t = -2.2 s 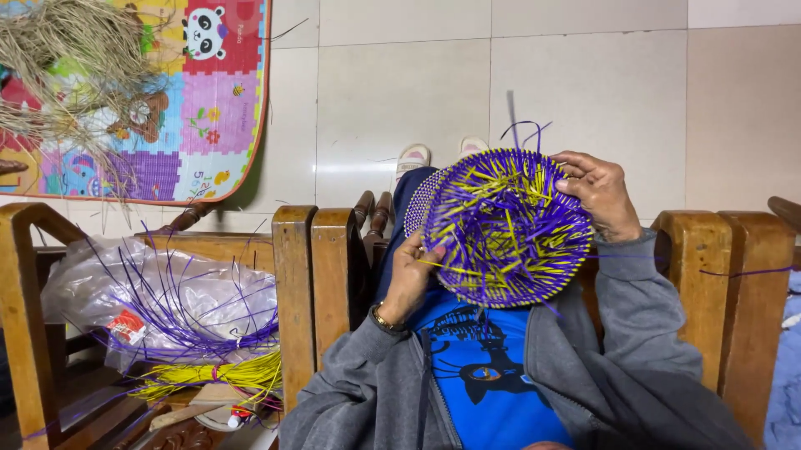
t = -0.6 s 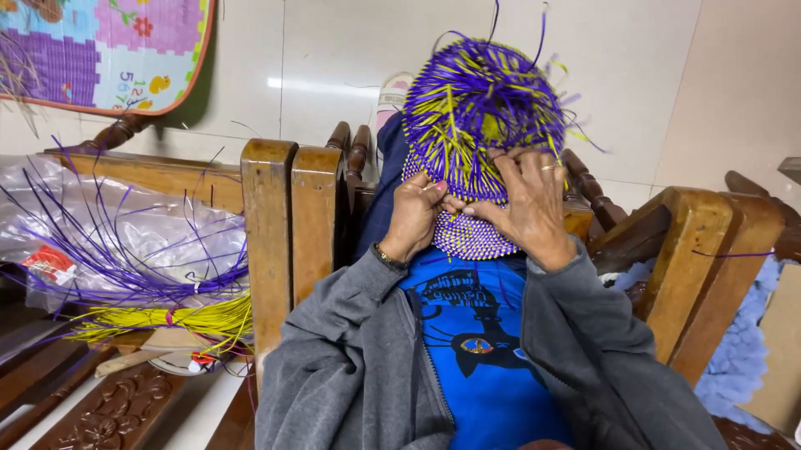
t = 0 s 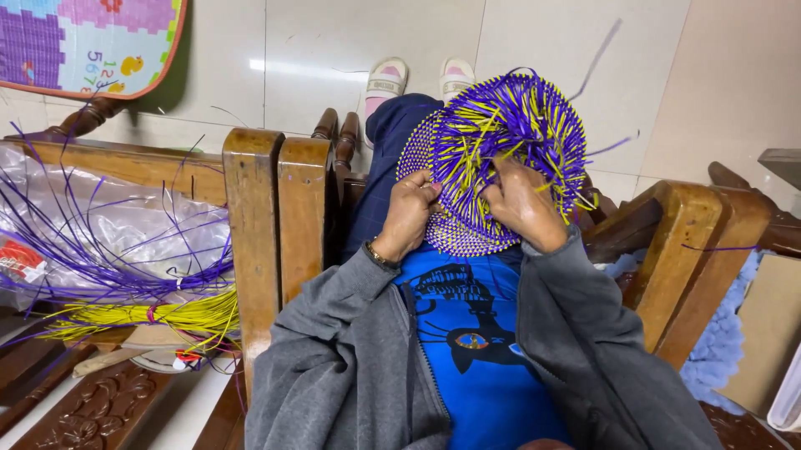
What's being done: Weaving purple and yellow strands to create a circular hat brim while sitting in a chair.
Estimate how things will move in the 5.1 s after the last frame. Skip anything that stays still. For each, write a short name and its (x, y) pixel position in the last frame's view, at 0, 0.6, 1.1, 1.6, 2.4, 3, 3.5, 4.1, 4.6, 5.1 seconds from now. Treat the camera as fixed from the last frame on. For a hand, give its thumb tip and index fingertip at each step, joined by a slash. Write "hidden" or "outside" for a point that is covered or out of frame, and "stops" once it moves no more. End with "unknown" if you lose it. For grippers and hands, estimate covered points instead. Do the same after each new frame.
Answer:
right hand: (494, 187)/(490, 169) (462, 189)/(476, 170) (445, 204)/(446, 182) (452, 196)/(464, 184) (453, 191)/(455, 188) (466, 180)/(466, 179) (456, 193)/(457, 180) (457, 180)/(460, 168) (457, 191)/(460, 181) (446, 182)/(449, 173)

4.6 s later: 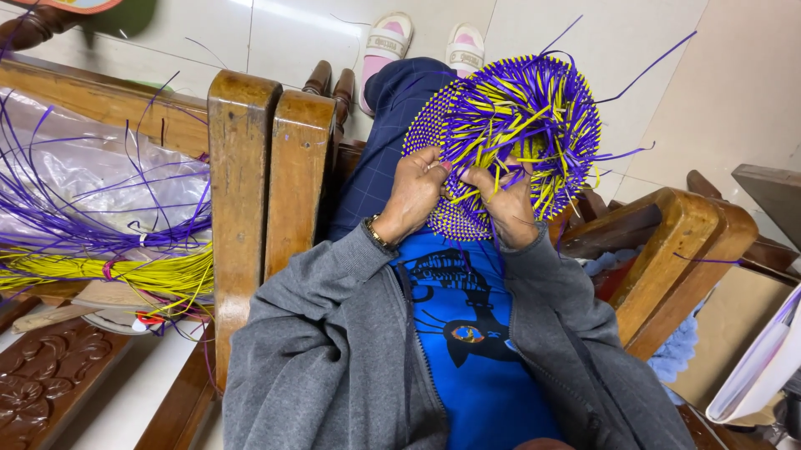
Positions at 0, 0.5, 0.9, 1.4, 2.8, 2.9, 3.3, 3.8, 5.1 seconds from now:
purple and yellow woven hat with loose strands: (522, 139) (520, 139) (523, 140) (522, 130) (495, 101) (494, 99) (510, 107) (511, 100) (514, 128)
left hand: (444, 165)/(454, 161) (439, 158)/(445, 171) (445, 155)/(454, 166) (449, 176)/(453, 144) (470, 169)/(469, 154) (467, 166)/(466, 150) (469, 171)/(467, 153) (470, 181)/(458, 142) (446, 164)/(443, 144)
right hand: (469, 176)/(474, 166) (461, 166)/(466, 157) (465, 160)/(466, 153) (488, 177)/(497, 143) (493, 194)/(501, 179) (492, 217)/(500, 211) (550, 194)/(561, 177) (479, 184)/(484, 168) (447, 208)/(454, 179)

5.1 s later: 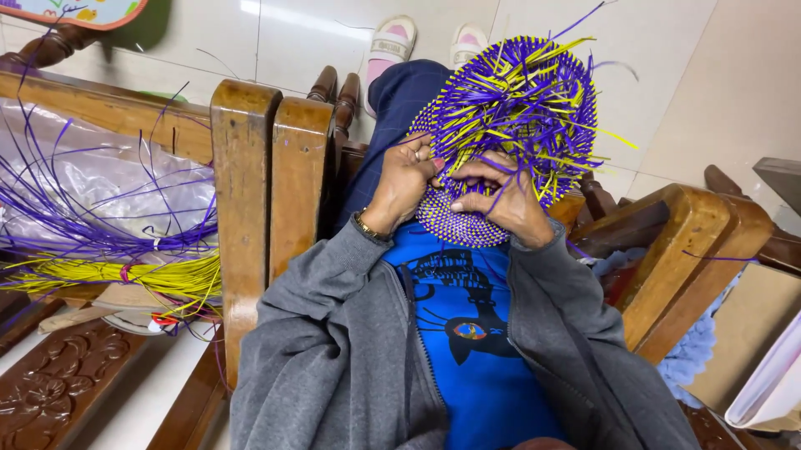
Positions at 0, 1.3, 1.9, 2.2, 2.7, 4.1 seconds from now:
right hand: (447, 206)/(454, 176) (482, 162)/(485, 180) (481, 163)/(482, 149) (470, 179)/(470, 166) (467, 184)/(469, 172) (475, 158)/(475, 164)

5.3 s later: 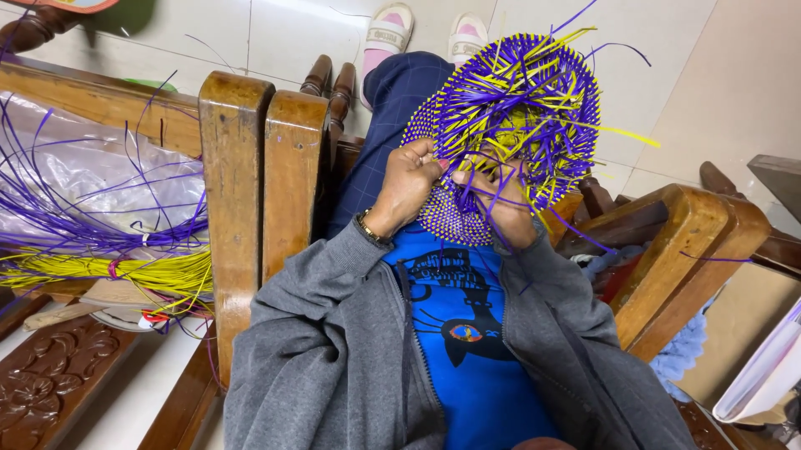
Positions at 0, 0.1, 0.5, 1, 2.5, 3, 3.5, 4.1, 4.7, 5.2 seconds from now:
right hand: (440, 169)/(450, 168) (454, 177)/(462, 178) (465, 166)/(466, 174) (464, 155)/(463, 156) (448, 163)/(457, 153) (459, 161)/(456, 163) (464, 176)/(459, 177) (475, 167)/(471, 162) (451, 171)/(458, 168) (452, 171)/(455, 169)

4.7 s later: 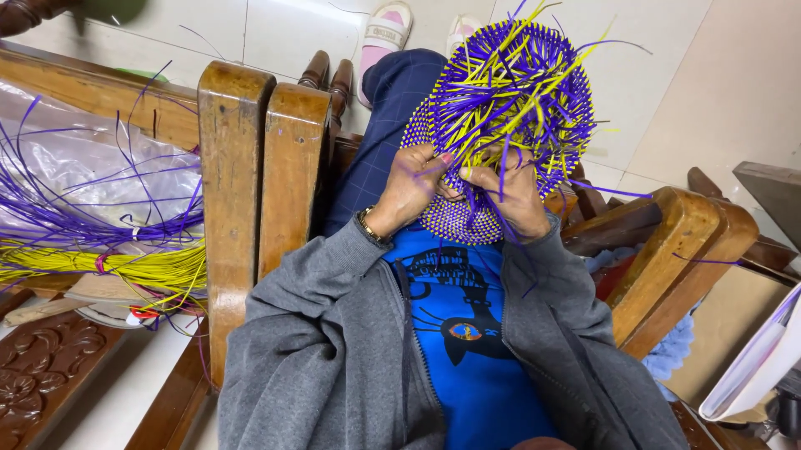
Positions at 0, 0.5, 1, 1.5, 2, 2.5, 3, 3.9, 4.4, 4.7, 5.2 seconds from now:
right hand: (453, 168)/(459, 165) (454, 168)/(456, 166) (443, 168)/(450, 165) (463, 166)/(460, 168) (457, 169)/(461, 169) (448, 176)/(451, 174) (461, 152)/(455, 157) (451, 169)/(456, 169) (454, 164)/(459, 166) (469, 160)/(469, 161) (448, 176)/(457, 162)

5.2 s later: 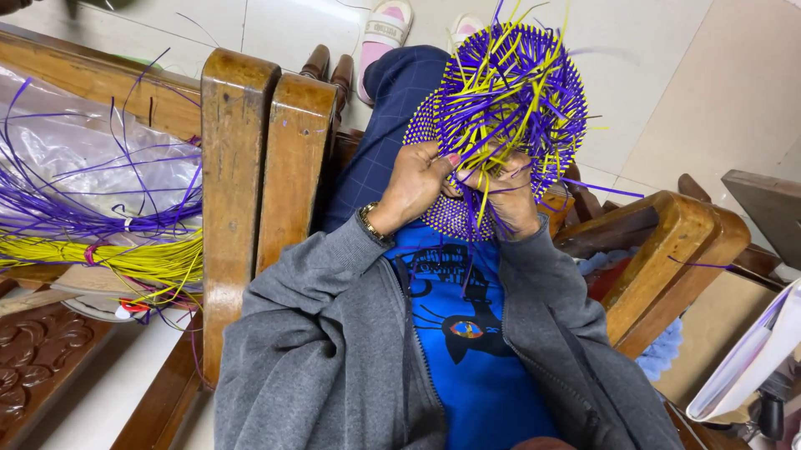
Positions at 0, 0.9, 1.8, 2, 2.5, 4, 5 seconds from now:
right hand: (452, 175)/(461, 161) (455, 168)/(458, 164) (465, 152)/(473, 154) (467, 143)/(468, 145) (456, 163)/(462, 163) (461, 169)/(466, 161) (446, 182)/(445, 167)

